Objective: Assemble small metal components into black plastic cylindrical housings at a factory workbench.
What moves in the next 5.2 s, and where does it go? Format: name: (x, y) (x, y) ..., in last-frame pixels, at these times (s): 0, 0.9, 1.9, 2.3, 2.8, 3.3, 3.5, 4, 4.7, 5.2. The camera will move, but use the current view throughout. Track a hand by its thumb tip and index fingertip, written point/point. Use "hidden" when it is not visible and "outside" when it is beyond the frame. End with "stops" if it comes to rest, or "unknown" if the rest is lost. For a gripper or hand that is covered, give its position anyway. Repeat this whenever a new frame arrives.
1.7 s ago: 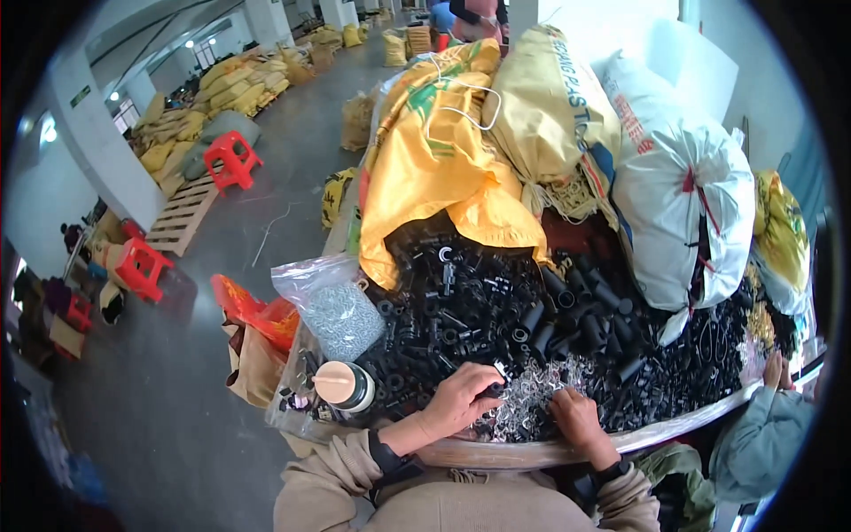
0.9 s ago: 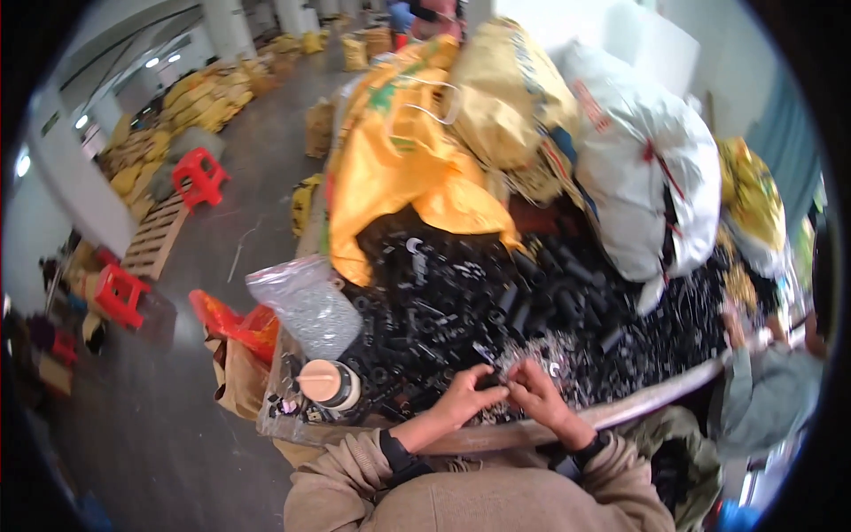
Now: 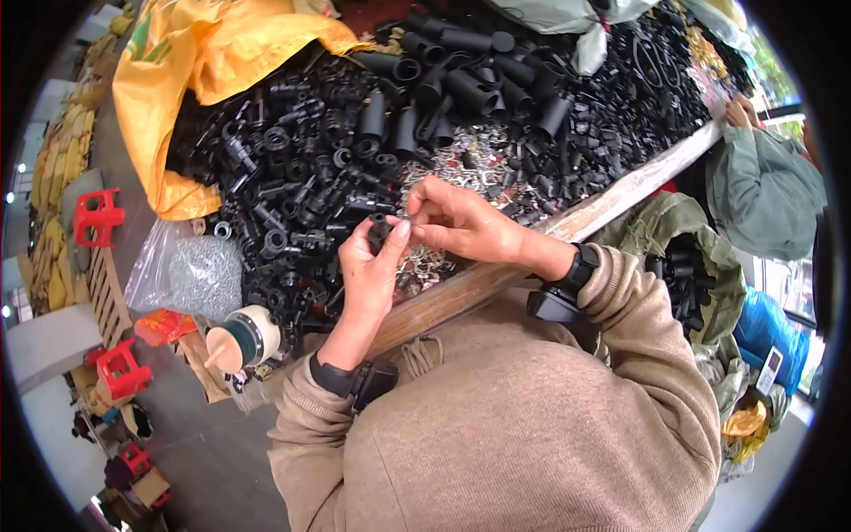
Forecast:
black plastic inner fitting: (380, 231) (386, 248) (475, 262) (491, 280) (487, 301) (480, 310) (464, 300) (407, 270) (389, 229) (400, 216)
left hand: (403, 222)/(401, 226) (413, 247)/(412, 248) (499, 274)/(509, 252) (512, 290)/(518, 261) (501, 308)/(519, 274) (492, 319)/(518, 287) (472, 312)/(493, 281) (429, 272)/(429, 251) (421, 231)/(422, 223) (422, 213)/(414, 204)
right hand: (418, 229)/(414, 215) (440, 209)/(446, 203) (454, 80)/(452, 94) (460, 63)/(458, 80) (403, 94)/(406, 98) (371, 212)/(375, 208) (414, 203)/(413, 193) (465, 198)/(460, 189) (436, 206)/(445, 209) (428, 198)/(438, 216)

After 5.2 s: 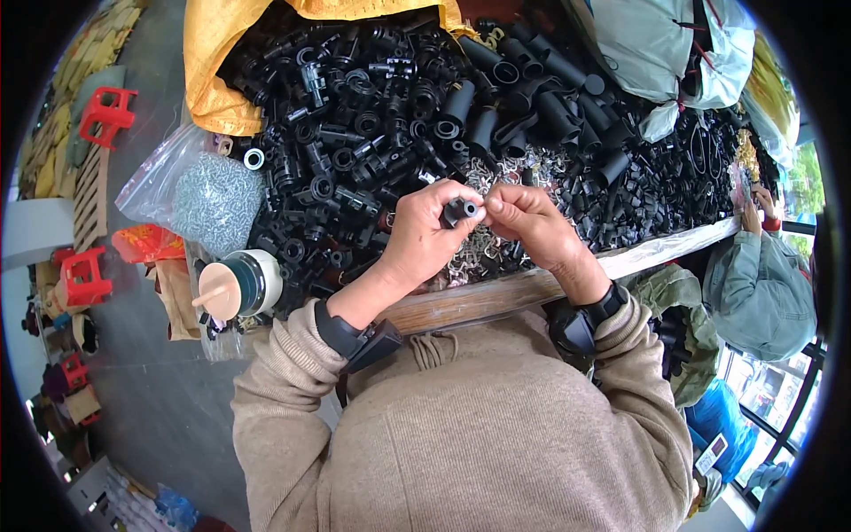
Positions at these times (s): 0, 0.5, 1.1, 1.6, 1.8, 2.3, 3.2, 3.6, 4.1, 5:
black plastic inner fitting: (459, 210) (468, 223) (484, 215) (489, 226) (490, 229) (487, 226) (485, 237) (485, 229) (483, 233) (487, 245)
left hand: (481, 215)/(477, 204) (482, 218)/(478, 211) (470, 213)/(483, 205) (481, 239)/(496, 242) (486, 246)/(499, 247) (483, 242)/(495, 243) (476, 243)/(489, 239) (472, 246)/(483, 238) (473, 250)/(482, 245) unknown
right hand: (494, 203)/(494, 223) (496, 215)/(496, 229) (499, 238)/(500, 228) (497, 254)/(497, 246) (497, 256)/(498, 247) (494, 254)/(496, 243) (512, 262)/(509, 247) (497, 282)/(490, 251) (488, 293)/(482, 251) (491, 297)/(482, 255)

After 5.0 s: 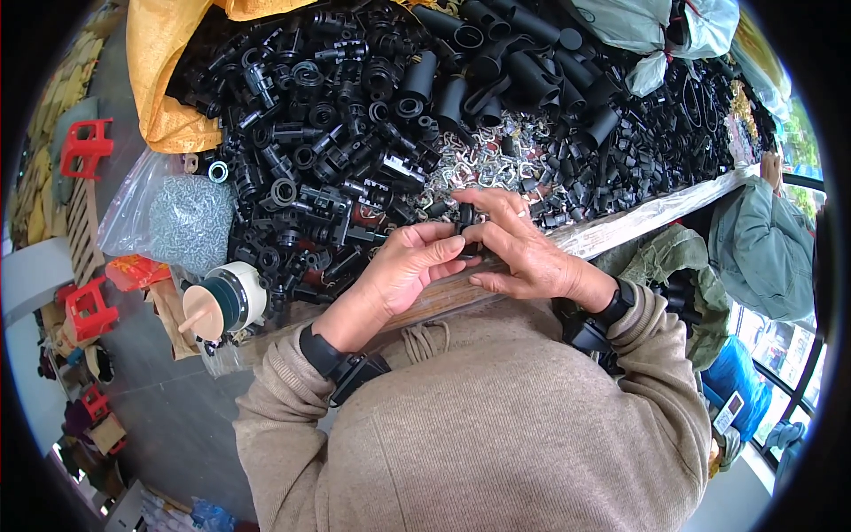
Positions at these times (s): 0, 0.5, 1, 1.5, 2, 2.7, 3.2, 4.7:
black plastic inner fitting: (469, 225) (472, 231) (468, 225) (461, 218) (465, 204) (462, 206) (472, 214) (473, 215)
small silver metal clip: hidden hidden hidden (518, 164) (486, 202) (489, 212) (489, 223) hidden
right hand: (479, 280)/(464, 237) (498, 285)/(482, 254) (519, 211)/(513, 184) (520, 169)/(528, 168) (499, 205)/(494, 212) (507, 206)/(501, 223) (495, 219)/(490, 223) (509, 216)/(512, 220)

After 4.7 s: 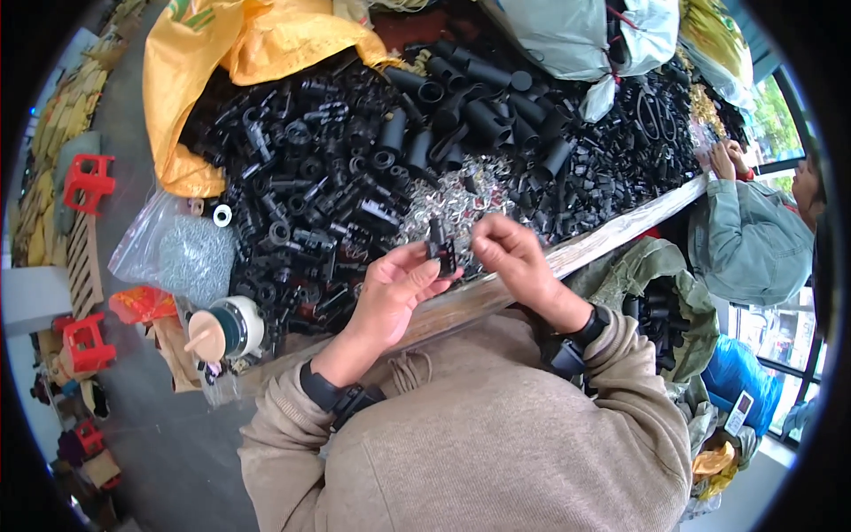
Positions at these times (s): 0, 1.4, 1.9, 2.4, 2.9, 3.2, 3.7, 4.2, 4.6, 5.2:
black plastic inner fitting: (440, 247) (412, 245) (402, 236) (386, 228) (407, 223) (424, 238) (434, 253) (411, 242) (410, 246) (450, 240)
brass metal clip: hidden hidden hidden (440, 146) (436, 219) (435, 252) (439, 255) (409, 249) (411, 251) (445, 253)
left hand: (431, 265)/(440, 247) (406, 258)/(420, 250) (394, 250)/(408, 244) (378, 245)/(394, 235) (396, 236)/(414, 222) (410, 253)/(428, 243) (417, 255)/(433, 252) (393, 246)/(411, 244) (397, 249)/(412, 244) (438, 255)/(450, 244)
right hand: (471, 245)/(475, 249) (450, 151)/(448, 143) (415, 128)/(408, 119) (432, 134)/(426, 128) (438, 203)/(430, 201) (432, 235)/(432, 228) (440, 240)/(439, 229) (520, 223)/(530, 218) (513, 205)/(517, 210) (457, 267)/(454, 243)

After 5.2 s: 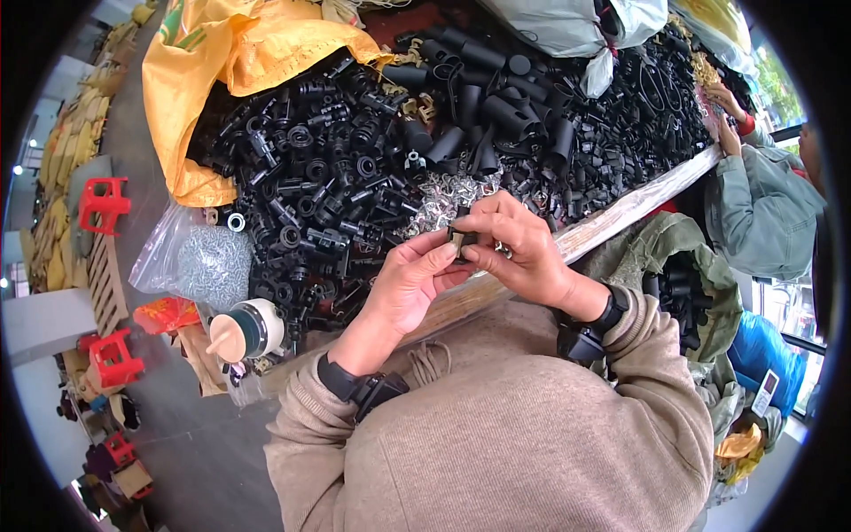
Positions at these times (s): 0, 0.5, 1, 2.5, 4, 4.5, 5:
black plastic inner fitting: (460, 229) (478, 237) (457, 225) (433, 247) hidden hidden hidden
black cylindrical housing: (562, 138) (562, 138) (558, 128) (469, 247) hidden hidden hidden
black plastic inner fitting: hidden hidden hidden hidden (371, 224) (382, 258) (397, 241)
left hand: (448, 244)/(460, 233) (459, 253)/(473, 248) (449, 235)/(455, 227) (448, 241)/(452, 233) (393, 219)/(389, 199) (370, 247)/(374, 233) (407, 238)/(412, 230)
right hand: (468, 255)/(462, 232) (473, 269)/(472, 237) (561, 139)/(568, 110) (472, 194)/(456, 223) (495, 220)/(495, 216) (493, 230)/(487, 218) (487, 216)/(493, 211)

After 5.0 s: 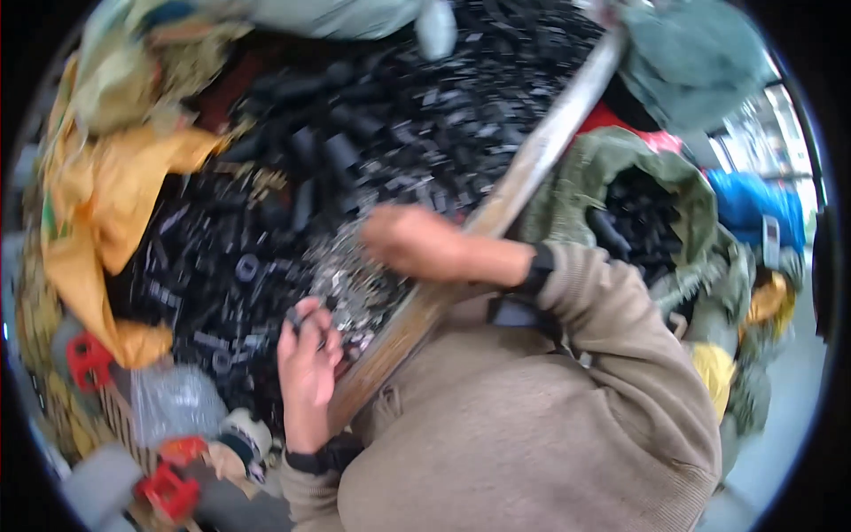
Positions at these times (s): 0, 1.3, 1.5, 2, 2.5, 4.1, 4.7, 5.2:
black plastic inner fitting: (303, 323) (334, 319) (340, 317) (356, 313) (343, 312) (350, 287) (338, 300) (339, 295)
left hand: (308, 318)/(313, 303) (356, 313)/(350, 307) (361, 313)/(352, 306) (367, 314)/(354, 302) (350, 303)/(338, 297) (347, 304)/(357, 283) (335, 319)/(345, 296) (331, 315)/(342, 291)
right hand: (376, 251)/(378, 244) (369, 267)/(363, 263) (370, 268)/(366, 264) (367, 262)/(372, 252) (350, 285)/(355, 293) (371, 298)/(367, 291) (378, 257)/(371, 249) (372, 258)/(363, 251)

